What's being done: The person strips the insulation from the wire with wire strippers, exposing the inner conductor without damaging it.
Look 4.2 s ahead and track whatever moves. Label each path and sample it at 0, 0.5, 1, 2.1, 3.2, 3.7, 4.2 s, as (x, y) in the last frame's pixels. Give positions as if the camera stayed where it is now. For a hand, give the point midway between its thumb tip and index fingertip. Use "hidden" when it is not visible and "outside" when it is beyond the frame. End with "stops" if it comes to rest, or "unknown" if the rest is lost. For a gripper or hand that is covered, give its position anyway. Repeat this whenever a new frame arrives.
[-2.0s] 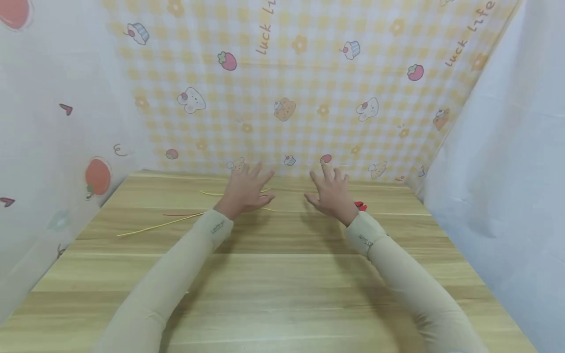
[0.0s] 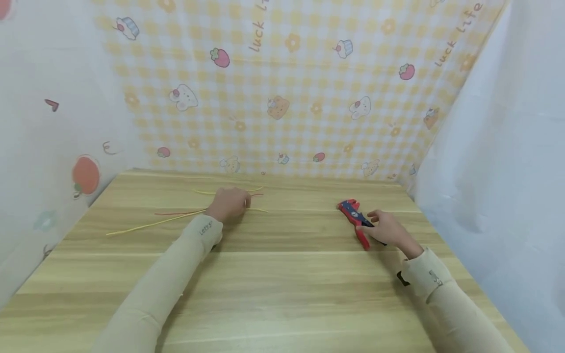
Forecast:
red and blue wire stripper: (358, 219) (357, 219) (354, 218) (340, 207) (322, 208) (322, 205) (320, 211)
long yellow wire: (183, 217) (184, 218) (186, 217) (187, 218) (200, 218) stops
left hand: (241, 207) (242, 207) (247, 207) (248, 207) (258, 203) stops
right hand: (360, 222) (358, 233) (356, 236) (346, 218) (327, 215) (327, 212) (317, 219)

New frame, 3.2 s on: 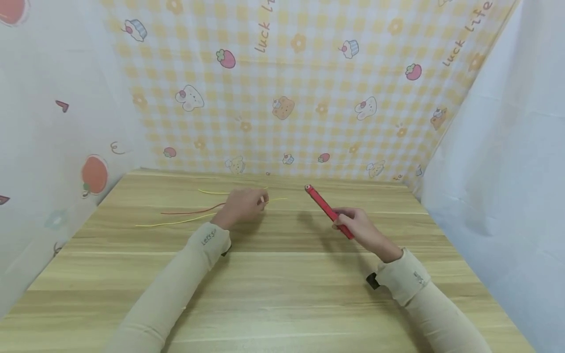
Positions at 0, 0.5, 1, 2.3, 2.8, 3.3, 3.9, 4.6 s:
red and blue wire stripper: (328, 210) (328, 206) (325, 213) (316, 215) stops
long yellow wire: (205, 218) (204, 217) (206, 218) (212, 220) (214, 221) (215, 222) (214, 223) (213, 226)
left hand: (263, 203) (262, 202) (265, 201) (271, 202) (274, 203) stops
right hand: (332, 216) (331, 213) (322, 220) (305, 221) (306, 221) stops

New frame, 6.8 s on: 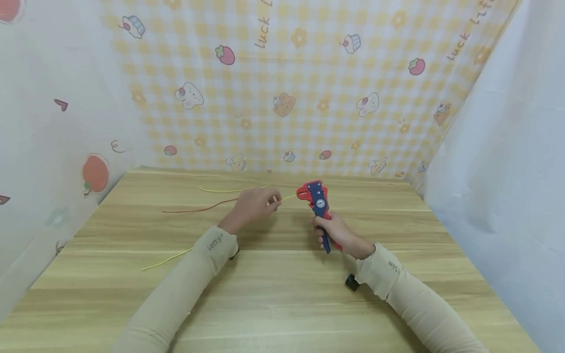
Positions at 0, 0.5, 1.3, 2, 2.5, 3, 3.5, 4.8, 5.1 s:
long yellow wire: (192, 249) (188, 248) (186, 245) (186, 245) (186, 244) (186, 243) (186, 243) (228, 226) (228, 226)
left hand: (276, 204) (273, 204) (268, 207) (262, 212) (261, 220) (259, 222) (259, 220) (252, 199) (252, 194)

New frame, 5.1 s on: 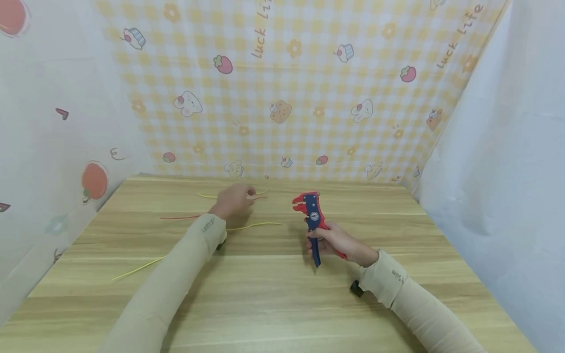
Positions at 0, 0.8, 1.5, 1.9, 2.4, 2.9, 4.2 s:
red wire: (200, 216) (196, 216) (195, 214) (192, 217) (189, 220) (252, 201) (264, 203)
left hand: (250, 199) (246, 199) (237, 205) (240, 205) (241, 206) (243, 205) (257, 207)

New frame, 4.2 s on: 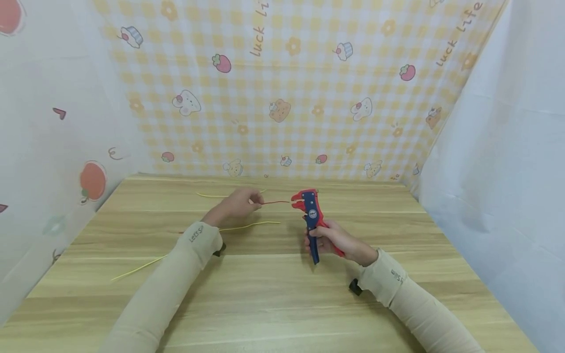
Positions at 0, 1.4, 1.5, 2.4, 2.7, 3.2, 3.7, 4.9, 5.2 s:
red wire: (264, 203) (235, 223) (235, 223) (237, 226) (237, 227) (237, 227) (237, 228) (232, 226) (230, 225)
left hand: (257, 206) (265, 208) (265, 208) (268, 210) (269, 210) (268, 210) (268, 211) (263, 209) (261, 206)

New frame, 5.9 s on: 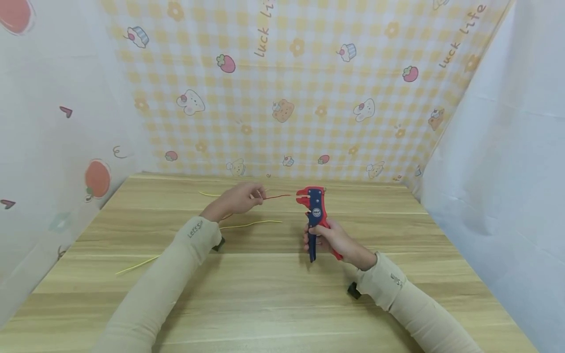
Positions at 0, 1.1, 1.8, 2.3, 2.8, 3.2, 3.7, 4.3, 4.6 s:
red wire: (227, 217) (260, 205) (258, 209) (257, 212) (252, 212) stops
left hand: (260, 202) (253, 207) (252, 213) (250, 214) (249, 213) (249, 207) (250, 201) stops

